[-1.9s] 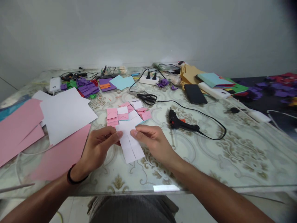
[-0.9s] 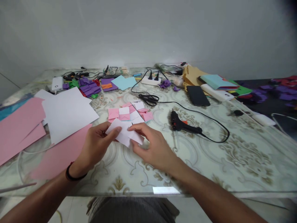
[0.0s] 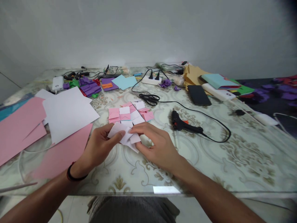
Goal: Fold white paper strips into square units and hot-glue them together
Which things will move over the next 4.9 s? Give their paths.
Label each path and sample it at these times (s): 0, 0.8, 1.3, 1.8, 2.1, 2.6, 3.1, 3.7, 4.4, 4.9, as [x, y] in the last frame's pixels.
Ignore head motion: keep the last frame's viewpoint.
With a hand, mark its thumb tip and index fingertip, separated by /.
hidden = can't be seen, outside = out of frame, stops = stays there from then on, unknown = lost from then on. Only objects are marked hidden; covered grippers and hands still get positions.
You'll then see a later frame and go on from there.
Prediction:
left hand: [124, 131]/[124, 136] [125, 135]/[125, 125] [125, 138]/[127, 137] [121, 133]/[119, 132] [121, 131]/[120, 126] [124, 135]/[126, 131] [121, 136]/[125, 129] unknown
right hand: [139, 138]/[129, 136] [139, 134]/[140, 133] [136, 138]/[132, 137] [132, 138]/[135, 130] [134, 137]/[124, 133] [131, 140]/[129, 143] [133, 140]/[132, 143] unknown

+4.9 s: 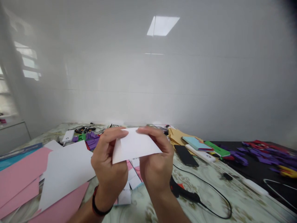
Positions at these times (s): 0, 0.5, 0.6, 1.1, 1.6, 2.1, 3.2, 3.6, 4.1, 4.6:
folded white paper strips: [134, 145] [136, 139] [137, 141] [135, 140] [133, 145] [131, 149] [131, 147] [132, 150] [130, 144] [132, 151]
left hand: [121, 141]/[127, 136] [123, 145]/[132, 133] [125, 149]/[137, 135] [129, 135]/[128, 134] [129, 137]/[129, 140] [127, 138]/[128, 146] [132, 139]/[133, 142] [131, 139]/[134, 144] [131, 137]/[131, 137] [131, 139]/[130, 142]
right hand: [141, 143]/[138, 132] [163, 143]/[141, 130] [158, 135]/[142, 132] [143, 133]/[141, 129] [141, 136]/[141, 139] [135, 137]/[137, 142] [134, 138]/[135, 141] [137, 141]/[139, 145] [135, 136]/[137, 137] [133, 139]/[133, 142]

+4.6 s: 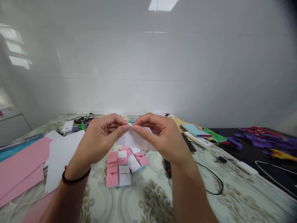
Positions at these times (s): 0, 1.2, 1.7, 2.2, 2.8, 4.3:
folded white paper strips: [132, 138] [129, 132] [132, 135] [128, 133] [129, 136] [125, 134]
left hand: [130, 126]/[129, 129] [127, 123]/[131, 124] [126, 127]/[134, 125] [122, 123]/[130, 120] [131, 130]/[131, 123] [124, 122]/[122, 117]
right hand: [133, 125]/[133, 128] [134, 123]/[133, 118] [139, 123]/[136, 124] [134, 126]/[136, 126] [133, 129]/[134, 122] [132, 143]/[123, 143]

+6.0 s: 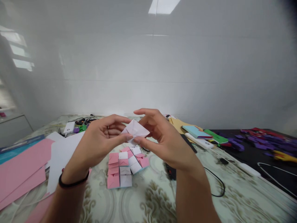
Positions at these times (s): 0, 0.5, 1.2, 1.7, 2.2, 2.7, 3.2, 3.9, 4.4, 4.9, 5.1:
folded white paper strips: [135, 131] [131, 125] [129, 133] [130, 135] [128, 131] [125, 126] [134, 123] [133, 122] [134, 127] [137, 129] [133, 129]
left hand: [133, 137]/[132, 123] [134, 130]/[131, 121] [134, 137]/[132, 134] [134, 133]/[130, 140] [130, 126]/[128, 136] [116, 115]/[115, 136] [127, 121]/[132, 109] [129, 129]/[130, 114] [125, 129]/[133, 119] [131, 127]/[135, 124] [126, 124]/[131, 123]
right hand: [133, 138]/[132, 114] [135, 128]/[143, 133] [135, 128]/[139, 135] [133, 128]/[135, 134] [132, 128]/[136, 133] [132, 145]/[129, 129] [141, 122]/[143, 123] [140, 130]/[140, 120] [141, 122]/[139, 125] [148, 120]/[141, 127] [148, 133]/[139, 124]

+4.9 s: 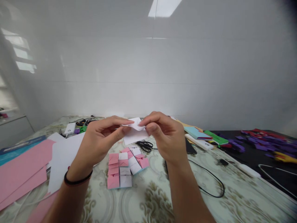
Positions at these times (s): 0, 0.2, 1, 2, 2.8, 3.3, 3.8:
folded white paper strips: [135, 129] [131, 129] [132, 128] [129, 127] [127, 129] [128, 128] [128, 127]
left hand: [130, 127]/[134, 125] [125, 124]/[130, 124] [130, 129]/[127, 119] [123, 122]/[117, 129] [125, 127]/[121, 129] [126, 128]/[119, 132] [125, 123]/[116, 129]
right hand: [145, 121]/[140, 127] [145, 133]/[137, 124] [136, 127]/[136, 125] [131, 123]/[138, 130] [128, 128]/[130, 128] [128, 127]/[136, 120] [130, 123]/[143, 116]

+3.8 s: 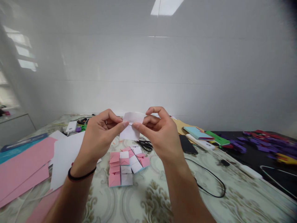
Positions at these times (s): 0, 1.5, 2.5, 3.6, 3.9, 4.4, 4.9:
left hand: [128, 122]/[119, 127] [132, 126]/[132, 130] [131, 124]/[127, 136] [132, 125]/[129, 130] [129, 122]/[129, 115] [128, 127]/[129, 125] [133, 131]/[132, 130]
right hand: [133, 122]/[146, 115] [131, 123]/[134, 130] [132, 125]/[134, 130] [136, 125]/[137, 122] [140, 123]/[141, 116] [143, 128]/[141, 124] [140, 128]/[138, 125]

